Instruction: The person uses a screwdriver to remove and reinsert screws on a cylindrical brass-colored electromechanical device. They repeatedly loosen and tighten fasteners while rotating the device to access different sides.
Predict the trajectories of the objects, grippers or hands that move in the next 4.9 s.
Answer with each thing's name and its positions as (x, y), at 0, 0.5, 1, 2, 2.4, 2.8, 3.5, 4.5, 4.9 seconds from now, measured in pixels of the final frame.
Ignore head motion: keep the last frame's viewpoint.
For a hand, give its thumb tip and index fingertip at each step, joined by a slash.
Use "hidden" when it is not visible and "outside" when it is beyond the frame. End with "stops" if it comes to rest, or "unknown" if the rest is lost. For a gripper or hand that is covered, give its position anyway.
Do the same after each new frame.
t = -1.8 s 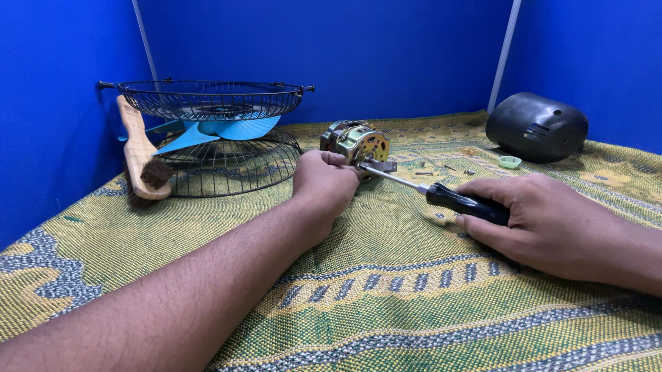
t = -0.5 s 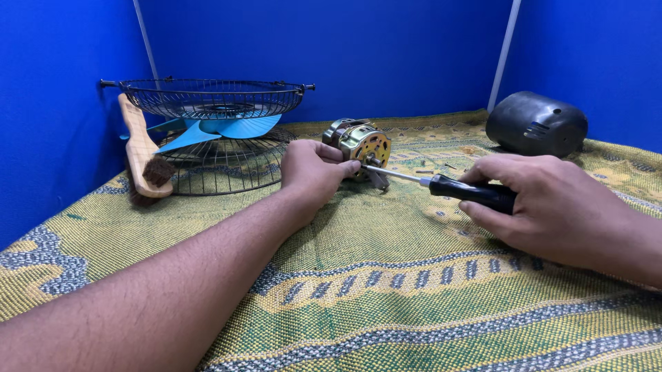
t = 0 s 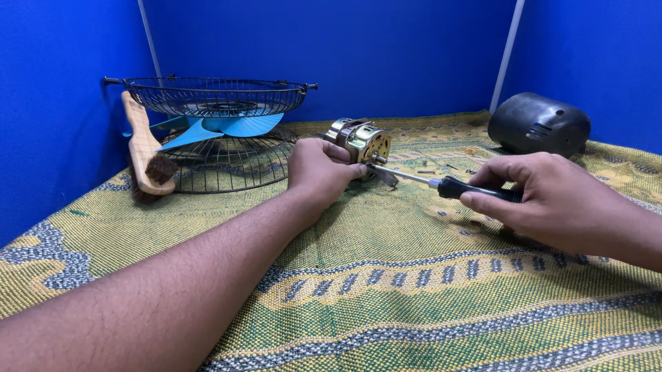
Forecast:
left hand: (362, 173)/(348, 165) (362, 171)/(349, 165) (372, 171)/(324, 114) (372, 173)/(347, 118) (365, 177)/(353, 120) (368, 170)/(360, 146) (362, 169)/(342, 148) stops
right hand: (466, 206)/(478, 203) (485, 201)/(495, 198) (457, 202)/(462, 198) (458, 205)/(460, 200) (459, 207)/(462, 200) (461, 205)/(463, 195) (460, 205)/(462, 194) (457, 199)/(461, 195) (468, 210)/(474, 187)

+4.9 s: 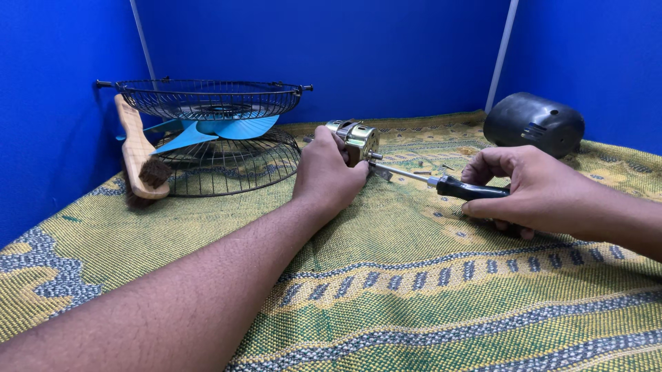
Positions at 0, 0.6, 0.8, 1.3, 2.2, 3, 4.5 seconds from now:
right hand: (464, 212)/(470, 189) (465, 197)/(469, 185) (461, 185)/(464, 190) (470, 206)/(469, 185) (475, 191)/(475, 190) (482, 197)/(481, 187) (481, 193)/(481, 184)

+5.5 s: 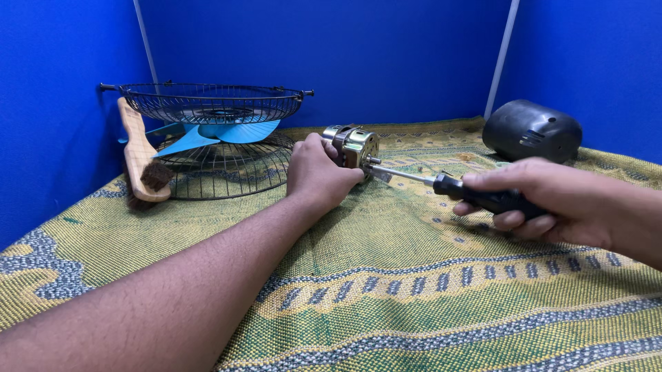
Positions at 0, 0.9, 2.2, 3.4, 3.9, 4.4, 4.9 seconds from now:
right hand: (479, 183)/(473, 207) (463, 201)/(463, 183) (479, 205)/(474, 181) (461, 199)/(458, 171) (465, 199)/(457, 173) (471, 207)/(466, 190) (458, 208)/(492, 216)

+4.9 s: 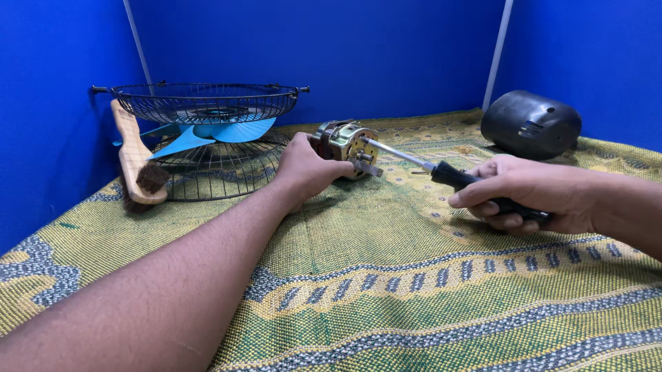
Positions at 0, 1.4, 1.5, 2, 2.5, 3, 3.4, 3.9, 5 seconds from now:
black-handled screwdriver: (449, 176) (434, 199) stops
small dark screw: hidden (411, 147) (404, 150) (376, 151) (377, 150) (373, 152) (374, 152) (373, 157) (372, 169)
left hand: (349, 175)/(318, 149) (375, 176)/(368, 170) (375, 175)/(369, 170) (377, 174)/(373, 168) (379, 174)/(373, 168) (376, 174)/(372, 170) (377, 176)/(372, 170) (375, 180)/(371, 172) (331, 164)/(318, 122)
right hand: (452, 200)/(487, 207) (418, 147)/(413, 144) (414, 148)/(409, 146) (385, 155)/(382, 151) (389, 153)/(385, 148) (384, 154)/(382, 148) (383, 155)/(380, 154) (382, 159)/(380, 160) (383, 175)/(378, 168)

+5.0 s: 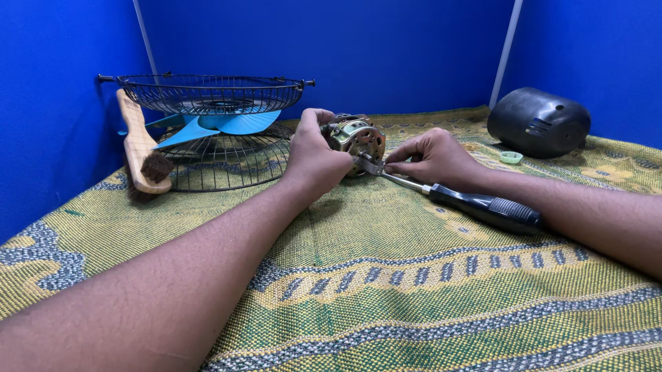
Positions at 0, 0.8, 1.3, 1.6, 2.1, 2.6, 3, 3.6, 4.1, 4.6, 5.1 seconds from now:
black-handled screwdriver: (451, 198) (451, 198) (451, 198) (451, 198) (451, 198) (473, 195) (482, 145) (454, 168) (453, 165) (457, 167) (448, 161)
small dark screw: (382, 165) (383, 159) (383, 145) (380, 134) (381, 168) hidden hidden hidden hidden hidden hidden
left hand: (340, 160)/(329, 117) (348, 162)/(332, 123) (351, 162)/(333, 123) (347, 161)/(331, 123) (338, 160)/(335, 123) (346, 165)/(335, 126) (352, 163)/(336, 126) (355, 156)/(333, 128) stops
right hand: (393, 172)/(387, 165) (392, 165)/(392, 166) (392, 149)/(391, 147) (385, 138)/(386, 139) (387, 173)/(386, 171) (485, 210)/(491, 207) (498, 152)/(510, 165) (462, 175)/(467, 191) (459, 170)/(466, 194) (458, 154)/(464, 189) (462, 170)/(464, 161)

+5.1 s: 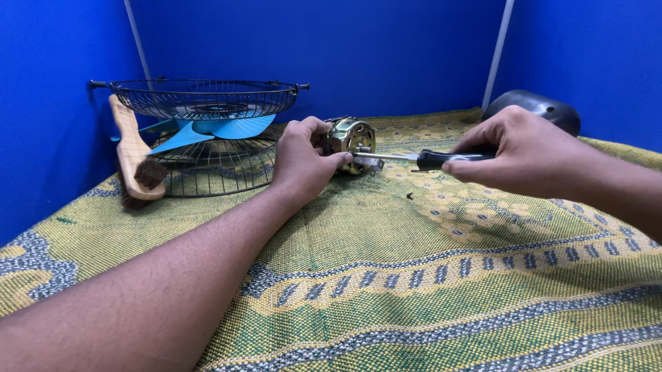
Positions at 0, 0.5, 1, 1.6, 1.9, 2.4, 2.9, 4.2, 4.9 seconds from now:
black-handled screwdriver: (434, 160) (437, 157) (437, 157) (438, 155) (437, 151) (437, 146) (435, 150) (431, 179) (425, 193)
right hand: (455, 171)/(457, 161) (454, 169)/(460, 159) (448, 151)/(459, 172) (460, 163)/(470, 153) (454, 159)/(465, 150) (450, 157)/(451, 129) (456, 151)/(462, 148) (446, 184)/(452, 188) (423, 205)/(435, 198)

